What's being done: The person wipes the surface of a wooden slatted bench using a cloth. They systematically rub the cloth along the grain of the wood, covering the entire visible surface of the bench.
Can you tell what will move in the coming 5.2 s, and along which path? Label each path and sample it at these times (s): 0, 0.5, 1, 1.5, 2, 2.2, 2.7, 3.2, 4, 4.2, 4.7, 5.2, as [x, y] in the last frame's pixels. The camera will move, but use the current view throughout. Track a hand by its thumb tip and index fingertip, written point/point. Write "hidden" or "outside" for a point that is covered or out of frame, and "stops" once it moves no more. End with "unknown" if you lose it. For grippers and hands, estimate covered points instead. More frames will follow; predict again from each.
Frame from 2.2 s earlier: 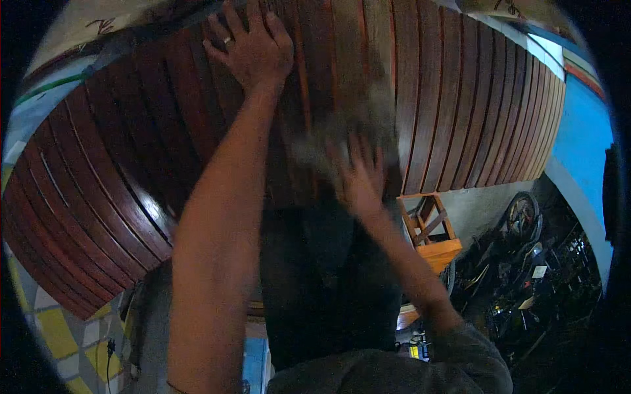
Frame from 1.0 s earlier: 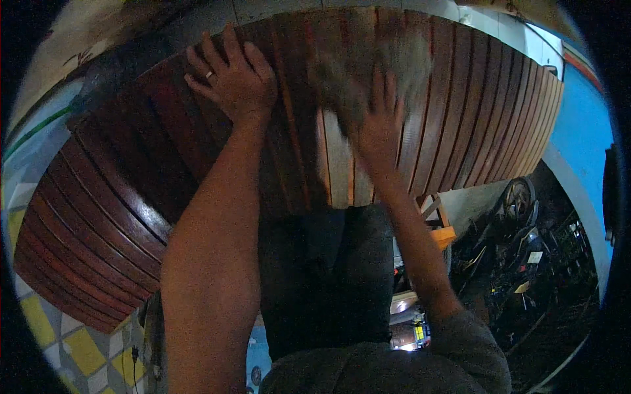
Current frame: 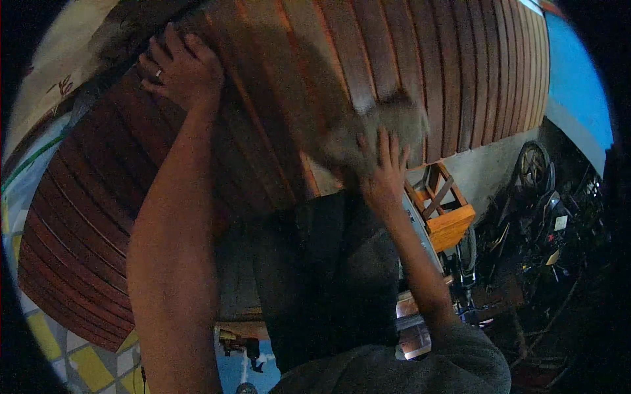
pale grey-green cloth rag: [375, 133] [388, 119] outside [423, 140] [432, 125] [435, 140] [424, 56] outside [445, 29] [465, 153] outside [485, 112]
left hand: [193, 37]/[171, 25] outside outside outside outside outside outside outside outside outside outside unknown
right hand: [359, 165]/[359, 135] [362, 154]/[371, 121] outside [413, 173]/[410, 141] [418, 161]/[421, 128] [426, 172]/[424, 143] [432, 91]/[414, 74] [460, 29]/[454, 9] [454, 63]/[443, 43] [480, 164]/[469, 161] [486, 18]/outside [490, 132]/[487, 110]

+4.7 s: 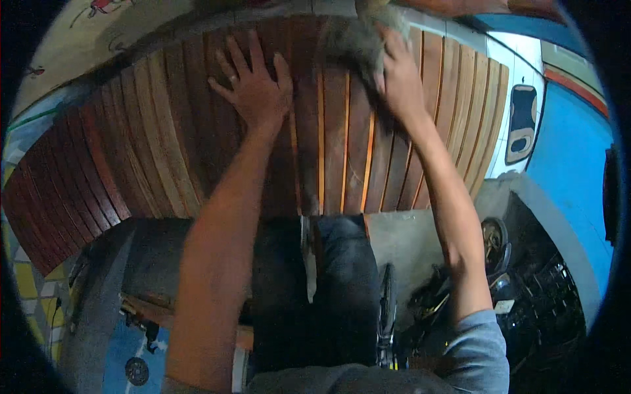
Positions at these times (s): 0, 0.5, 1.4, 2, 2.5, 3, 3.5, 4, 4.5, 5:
pale grey-green cloth rag: [365, 44] [362, 179] [391, 66] [384, 150] [384, 189] [415, 41] [422, 165] [434, 167] [451, 65] [446, 143]
right hand: [374, 69]/[369, 44] [368, 201]/[359, 177] [386, 96]/[395, 60] [374, 176]/[386, 147] [376, 216]/[387, 188] [408, 53]/[427, 25] [400, 188]/[426, 163] [413, 191]/[435, 169] [434, 88]/[455, 62] [427, 165]/[449, 144]

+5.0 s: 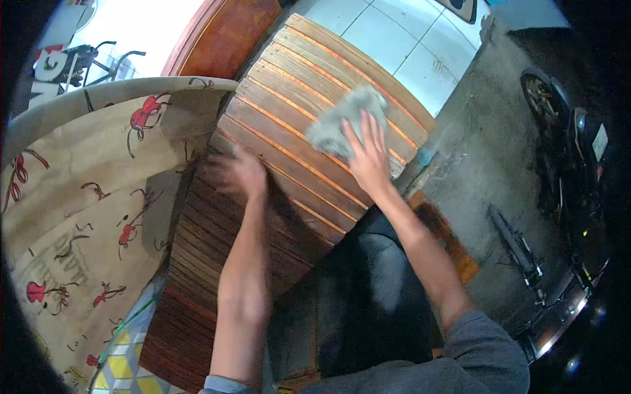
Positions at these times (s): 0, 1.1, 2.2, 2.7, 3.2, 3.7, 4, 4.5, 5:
pale grey-green cloth rag: [348, 121] [306, 81] [405, 121] [325, 67] [336, 58] [413, 134] [307, 53] [408, 133] [289, 50]
right hand: [360, 151]/[347, 122] [316, 104]/[309, 82] [404, 151]/[403, 120] [334, 92]/[326, 64] [329, 71]/[338, 48] [405, 157]/[411, 126] [309, 73]/[304, 43] [402, 156]/[404, 122] [284, 61]/[276, 43]

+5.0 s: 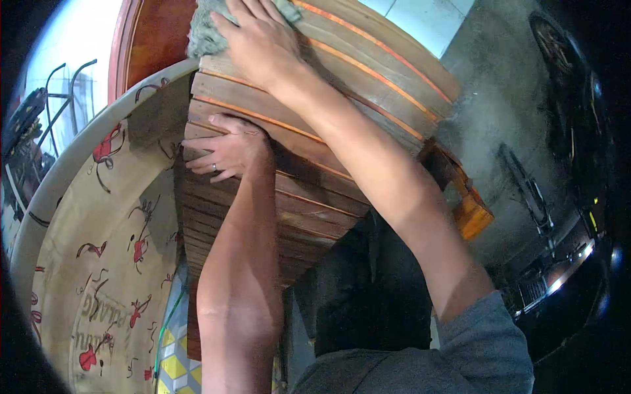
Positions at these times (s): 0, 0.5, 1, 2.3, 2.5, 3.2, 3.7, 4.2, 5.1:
pale grey-green cloth rag: [237, 20] [372, 77] [302, 65] [324, 83] [216, 93] [280, 81] [400, 148] [249, 85] [266, 123]
right hand: [234, 36]/[216, 16] [362, 102]/[361, 64] [322, 92]/[296, 66] [316, 118]/[308, 84] [209, 74]/[197, 29] [254, 100]/[245, 57] [381, 163]/[378, 126] [213, 97]/[191, 57] [242, 135]/[220, 106]

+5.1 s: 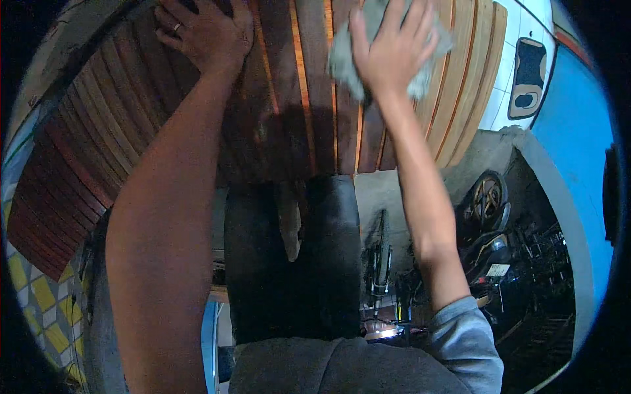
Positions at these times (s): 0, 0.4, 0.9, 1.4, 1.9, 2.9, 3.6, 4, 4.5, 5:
pale grey-green cloth rag: [387, 47] [371, 116] [339, 94] [332, 20] [326, 142] [299, 43] [297, 135] [267, 15] [264, 121] [242, 90]
right hand: [353, 22]/outside [342, 110]/[358, 81] [320, 99]/[314, 73] outside [307, 155]/[289, 137] [277, 52]/[262, 26] [283, 147]/[264, 130] outside [249, 137]/[231, 115] [223, 102]/[215, 73]

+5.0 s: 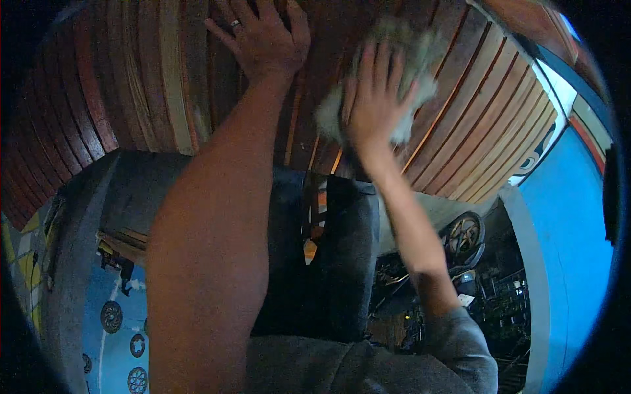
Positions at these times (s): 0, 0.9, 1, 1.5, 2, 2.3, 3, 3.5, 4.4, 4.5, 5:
pale grey-green cloth rag: [383, 84] [358, 86] [335, 150] [386, 13] [329, 134] outside [332, 13] [277, 138] [262, 109] [278, 28] [279, 94]
left hand: outside outside outside outside [241, 11]/outside [181, 11]/outside [187, 8]/outside [184, 6]/outside [186, 10]/[153, 1] [187, 8]/outside [192, 11]/outside
right hand: [349, 82]/[364, 51] [330, 95]/[335, 62] [314, 157]/[310, 129] outside [306, 147]/[302, 120] outside [311, 11]/outside [280, 162]/[250, 160] [266, 123]/[234, 120] [274, 44]/[243, 23] [259, 112]/[246, 84]

